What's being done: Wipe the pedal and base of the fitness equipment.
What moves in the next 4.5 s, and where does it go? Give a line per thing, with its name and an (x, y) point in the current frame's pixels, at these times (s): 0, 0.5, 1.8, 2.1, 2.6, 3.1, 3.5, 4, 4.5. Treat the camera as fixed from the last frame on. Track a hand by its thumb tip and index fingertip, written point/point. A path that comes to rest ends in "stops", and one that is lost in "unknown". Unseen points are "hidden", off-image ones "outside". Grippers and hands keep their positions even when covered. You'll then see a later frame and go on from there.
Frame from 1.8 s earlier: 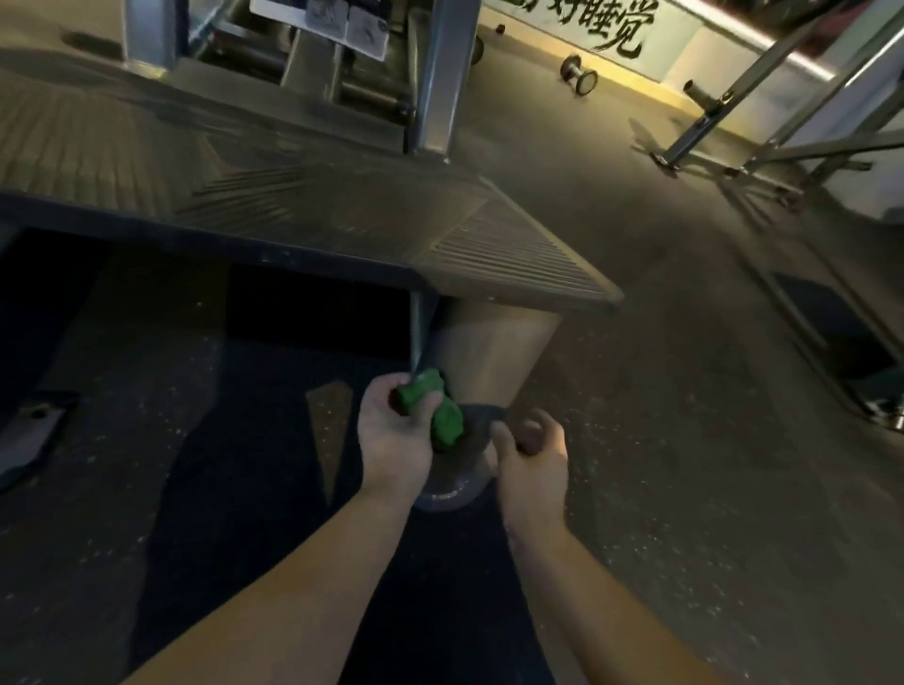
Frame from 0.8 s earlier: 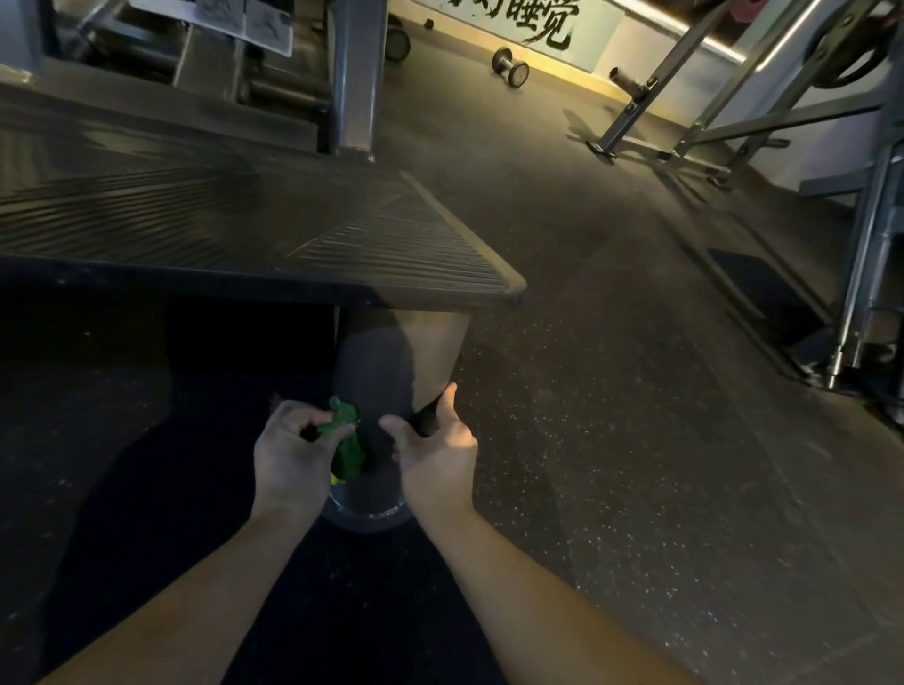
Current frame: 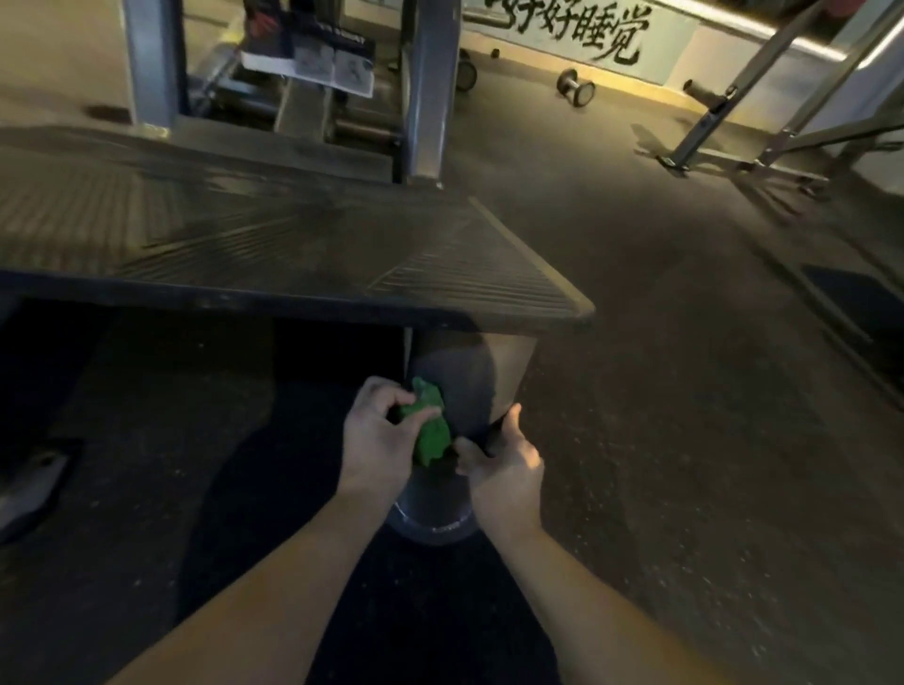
green cleaning cloth: (428, 421) (413, 436) (424, 516) outside hidden hidden hidden outside outside
left hand: (430, 412)/(414, 411) (418, 423)/(402, 413) (403, 503)/(411, 475) unknown
right hand: (457, 437)/(496, 405) (454, 442)/(477, 416) (448, 506)/(437, 494) outside/(265, 669) unknown

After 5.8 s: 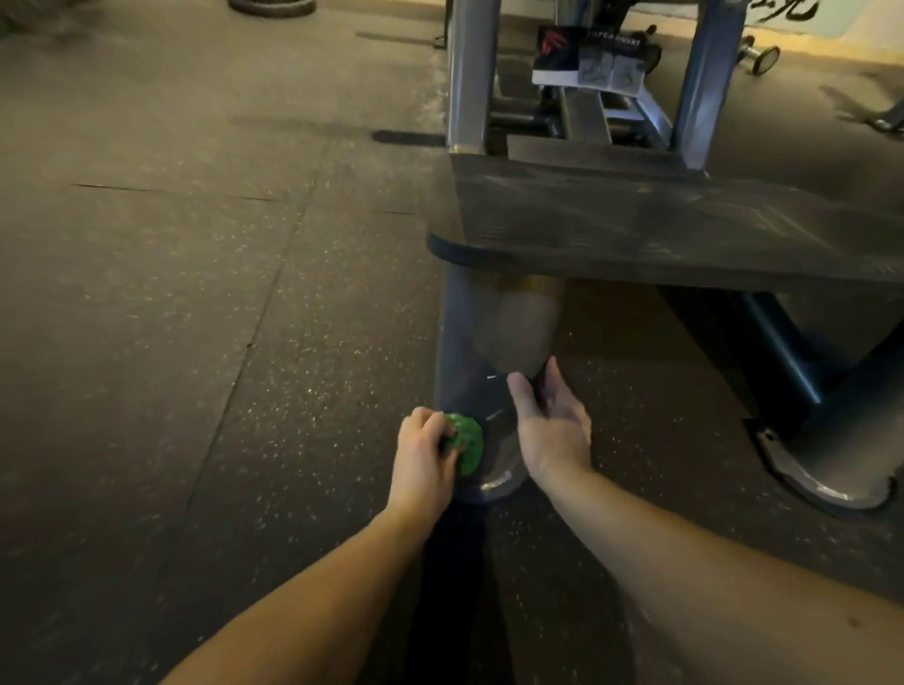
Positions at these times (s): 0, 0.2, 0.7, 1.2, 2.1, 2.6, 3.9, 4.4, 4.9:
green cleaning cloth: (463, 443) (472, 406) (457, 415) (440, 471) (469, 466) (486, 382) (459, 422) (470, 431) (448, 430)
left hand: (454, 449)/(456, 441) (454, 408)/(457, 402) (444, 413)/(442, 411) (432, 471)/(434, 470) (451, 447)/(473, 447) (458, 341)/(439, 340) (458, 363)/(433, 351) (454, 370)/(434, 362) (451, 369)/(435, 362)
right hand: (515, 374)/(550, 357) (514, 362)/(536, 354) (521, 371)/(552, 358) (519, 375)/(551, 362) (473, 449)/(479, 445) (485, 373)/(516, 359) (455, 407)/(482, 409) (488, 390)/(498, 403) (487, 450)/(459, 478)

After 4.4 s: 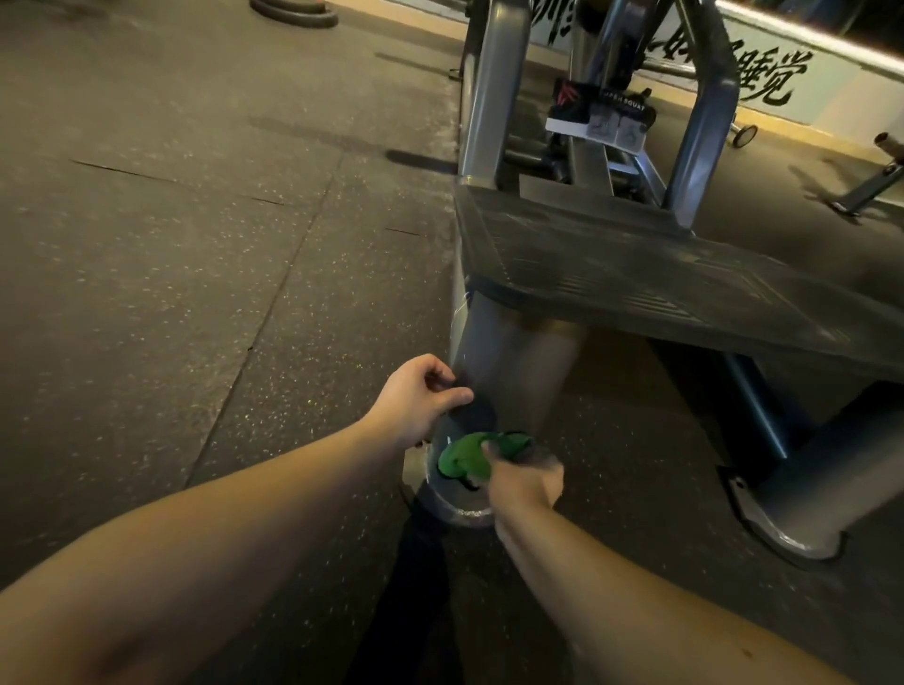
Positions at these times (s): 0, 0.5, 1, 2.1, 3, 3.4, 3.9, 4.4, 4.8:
green cleaning cloth: (477, 455) (452, 451) (445, 451) (452, 441) (465, 461) (437, 404) (428, 457) (433, 446) (442, 463)
left hand: (471, 396)/(452, 385) (468, 395)/(452, 385) (434, 430)/(415, 432) (441, 442)/(441, 406) (465, 454)/(467, 448) (432, 410)/(442, 411) (423, 462)/(428, 454) (422, 451)/(430, 445) (428, 464)/(436, 458)
right hand: (500, 417)/(505, 430) (490, 475)/(457, 499) (438, 441)/(447, 463) (489, 414)/(566, 395) (477, 416)/(567, 396) (479, 415)/(567, 396) (472, 417)/(565, 399) stops

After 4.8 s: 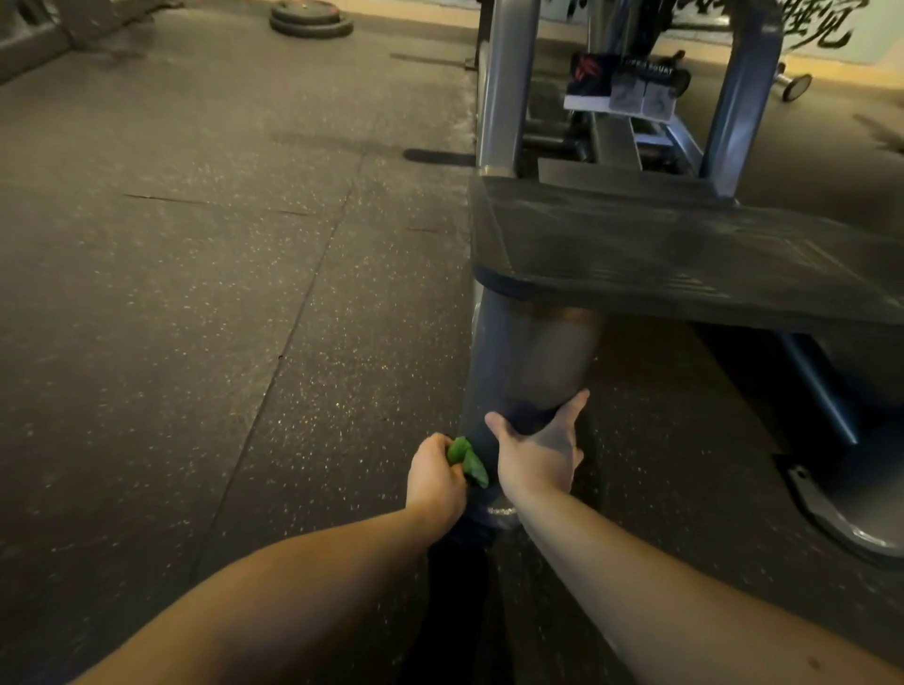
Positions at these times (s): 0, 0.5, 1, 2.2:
green cleaning cloth: (468, 460) (474, 460) (377, 427) hidden
left hand: (453, 462)/(460, 455) (458, 461)/(465, 448) (383, 485)/(366, 389) unknown
right hand: (489, 414)/(590, 390) (549, 431)/(582, 397) (409, 427)/(405, 410) unknown

